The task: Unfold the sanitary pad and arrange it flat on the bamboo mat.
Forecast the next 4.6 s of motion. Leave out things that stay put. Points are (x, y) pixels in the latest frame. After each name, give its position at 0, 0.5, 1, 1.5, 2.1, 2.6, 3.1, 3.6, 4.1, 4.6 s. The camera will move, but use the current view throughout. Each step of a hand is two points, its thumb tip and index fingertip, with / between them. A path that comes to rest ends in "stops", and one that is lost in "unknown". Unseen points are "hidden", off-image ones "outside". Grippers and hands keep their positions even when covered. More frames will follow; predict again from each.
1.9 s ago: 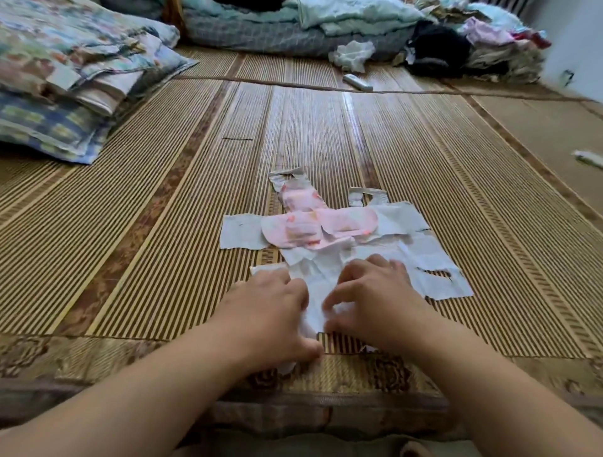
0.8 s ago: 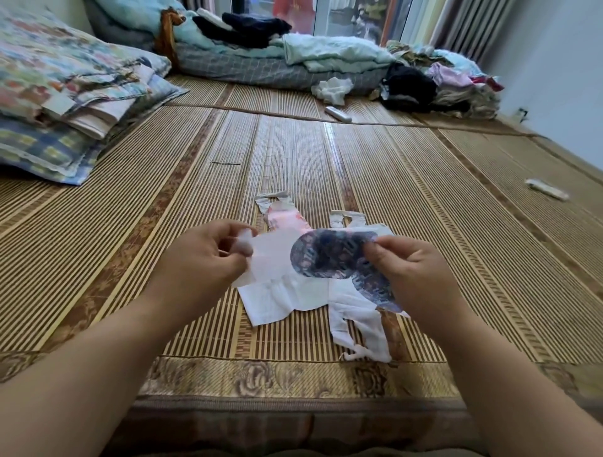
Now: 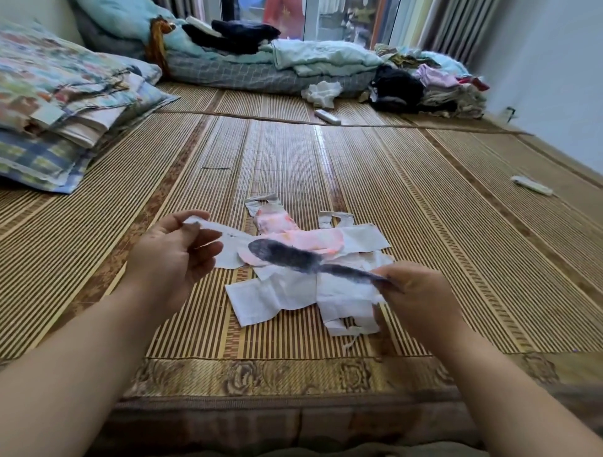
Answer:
blue patterned pad with white back: (316, 265) (336, 313) (335, 314) (334, 315) (329, 313) (333, 316) (335, 316) (336, 316) (342, 298) (344, 272)
left hand: (197, 222)/(209, 214) (245, 287)/(246, 300) (237, 299)/(244, 300) (238, 300)/(234, 261) (234, 304)/(234, 295) (300, 294)/(303, 289) (308, 274)/(301, 290) (293, 310)/(275, 314) (330, 284)/(327, 284) (338, 273)/(344, 267)
right hand: (374, 280)/(366, 278) (418, 320)/(401, 326) (416, 317)/(438, 321) (388, 279)/(396, 289) (354, 301)/(342, 307) (343, 303)/(349, 301) (349, 303)/(346, 303) (370, 322)/(388, 324) (352, 281)/(353, 276) (333, 305)/(329, 266)

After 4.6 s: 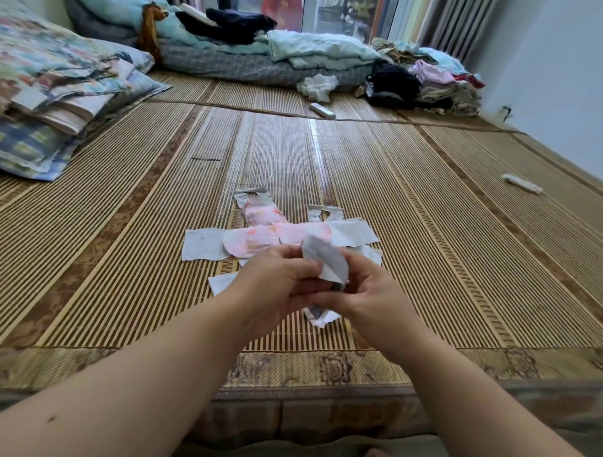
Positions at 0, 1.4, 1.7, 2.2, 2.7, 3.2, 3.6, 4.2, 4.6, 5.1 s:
blue patterned pad with white back: (326, 264) (427, 287) stops
pink pad with white wings: (277, 236) (277, 236) (271, 232) (248, 209) (280, 189) (309, 331) (314, 336) stops
left hand: (321, 265)/(327, 259) (207, 250)/(204, 230) (193, 243)/(195, 244) (159, 199)/(168, 209) (166, 207)/(174, 207) (203, 308)/(208, 312) (215, 295)/(210, 319) (231, 306)/(222, 312) (251, 307)/(243, 313) (293, 279)/(284, 307)
right hand: (314, 297)/(311, 258) (244, 242)/(244, 228) (199, 257)/(205, 242) (274, 206)/(265, 209) (304, 171)/(309, 180) (349, 321)/(346, 306) (404, 338)/(392, 318) (334, 303)/(341, 300) (331, 337)/(329, 303) (328, 326)/(342, 288)

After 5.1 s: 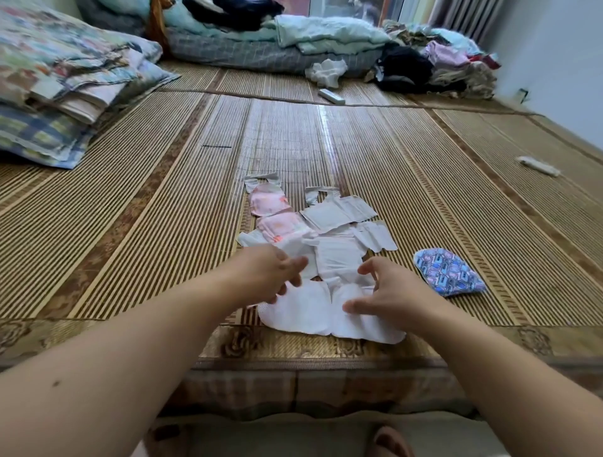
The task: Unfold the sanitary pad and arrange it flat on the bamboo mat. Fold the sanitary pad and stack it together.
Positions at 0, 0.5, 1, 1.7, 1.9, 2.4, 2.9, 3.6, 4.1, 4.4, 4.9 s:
pink pad with white wings: (331, 309) (330, 311) (342, 280) (335, 254) (396, 235) (440, 266) (429, 262) (436, 254) stops
pink pad with white looped wings: (277, 215) (277, 215) (277, 215) (277, 215) (277, 215) (277, 215) (277, 215) (272, 220) (269, 202) (238, 215) (239, 218)
left hand: (307, 257)/(298, 285) (285, 297)/(270, 297) (321, 267)/(316, 271) (321, 240)/(332, 241) (324, 240)/(327, 243) (330, 268)/(332, 274) (318, 269)/(320, 275) (254, 238)/(252, 223) (230, 176)/(245, 191) (220, 197)/(243, 207) (189, 160)/(216, 166)
right hand: (341, 303)/(355, 268) (384, 325)/(394, 325) (361, 272)/(361, 261) (323, 270)/(322, 253) (405, 215)/(401, 226) (434, 249)/(446, 234) (429, 242)/(447, 224) (249, 201)/(275, 193) (251, 170)/(243, 153) (260, 230)/(234, 220) (260, 241)/(253, 229)

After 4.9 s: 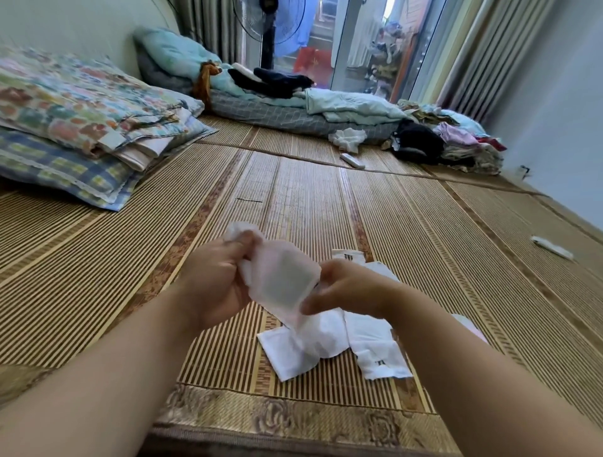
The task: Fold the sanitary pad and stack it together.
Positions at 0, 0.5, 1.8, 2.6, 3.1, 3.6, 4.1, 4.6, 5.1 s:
pink pad with white looped wings: (287, 287) (346, 330) (364, 385) (359, 383) (364, 349) (363, 349) (370, 329) (459, 328) (467, 343)
left hand: (250, 231)/(274, 239) (266, 291)/(282, 302) (320, 343)/(316, 342) (311, 377)/(296, 368) (330, 327)/(319, 333) (363, 324)/(367, 328) (366, 314)/(372, 314) (380, 353)/(375, 347) (340, 341)/(340, 337)
right hand: (302, 310)/(296, 297) (409, 338)/(413, 343) (368, 328)/(369, 347) (400, 392)/(417, 391) (422, 357)/(423, 342) (360, 322)/(359, 324) (356, 352)/(358, 327) (474, 326)/(474, 321) (490, 338)/(485, 337)

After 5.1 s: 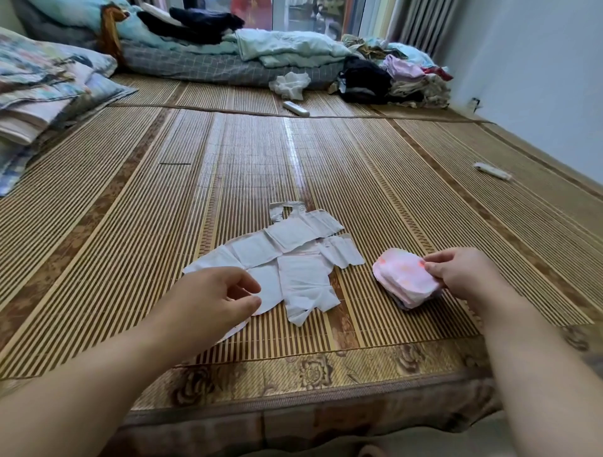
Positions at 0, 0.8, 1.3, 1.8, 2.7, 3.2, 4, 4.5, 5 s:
pink pad with white back: (272, 241) (271, 242) (262, 224) (282, 313) (286, 343) (286, 346) (294, 338) (274, 310) (269, 297)
left hand: (262, 295)/(263, 291) (207, 256)/(199, 263) (172, 237)/(169, 224) (158, 317)/(164, 299) (197, 324)/(199, 328) (283, 300)/(277, 329) (242, 340)/(221, 343) (277, 287)/(280, 291) (268, 276)/(277, 285)
right hand: (426, 265)/(422, 265) (323, 212)/(334, 212) (324, 195)/(326, 200) (369, 285)/(363, 278) (297, 291)/(298, 320) (301, 333)/(296, 311) (347, 328)/(356, 330) (273, 286)/(276, 279) (254, 327)/(268, 283)

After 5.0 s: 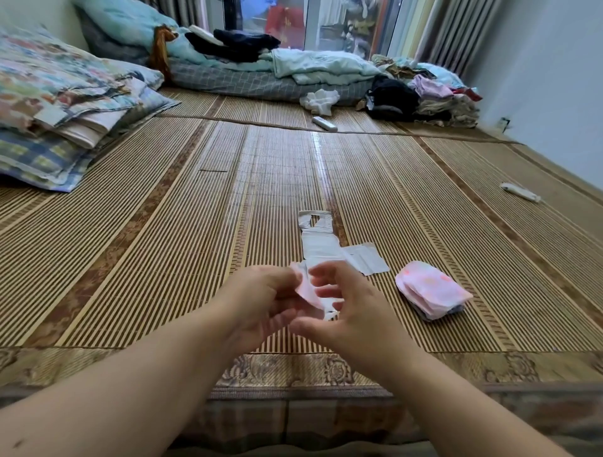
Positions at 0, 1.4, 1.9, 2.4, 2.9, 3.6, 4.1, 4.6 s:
pink pad with white back: (308, 292) (425, 276) stops
white pad with looped wings: (322, 253) (322, 253) (321, 249) (263, 274) (225, 294) (306, 325) stops
left hand: (302, 276)/(310, 285) (341, 312)/(327, 283) (300, 233)/(298, 243) (212, 220)/(212, 230) (143, 309)/(115, 318) (207, 307)/(205, 317) (210, 300)/(208, 311) (281, 302)/(284, 308)
right hand: (290, 320)/(303, 281) (386, 246)/(387, 234) (355, 269)/(333, 232) (307, 240)/(306, 230) (301, 232)/(306, 246) (401, 300)/(400, 287) (303, 301)/(306, 298) (344, 298)/(347, 297)

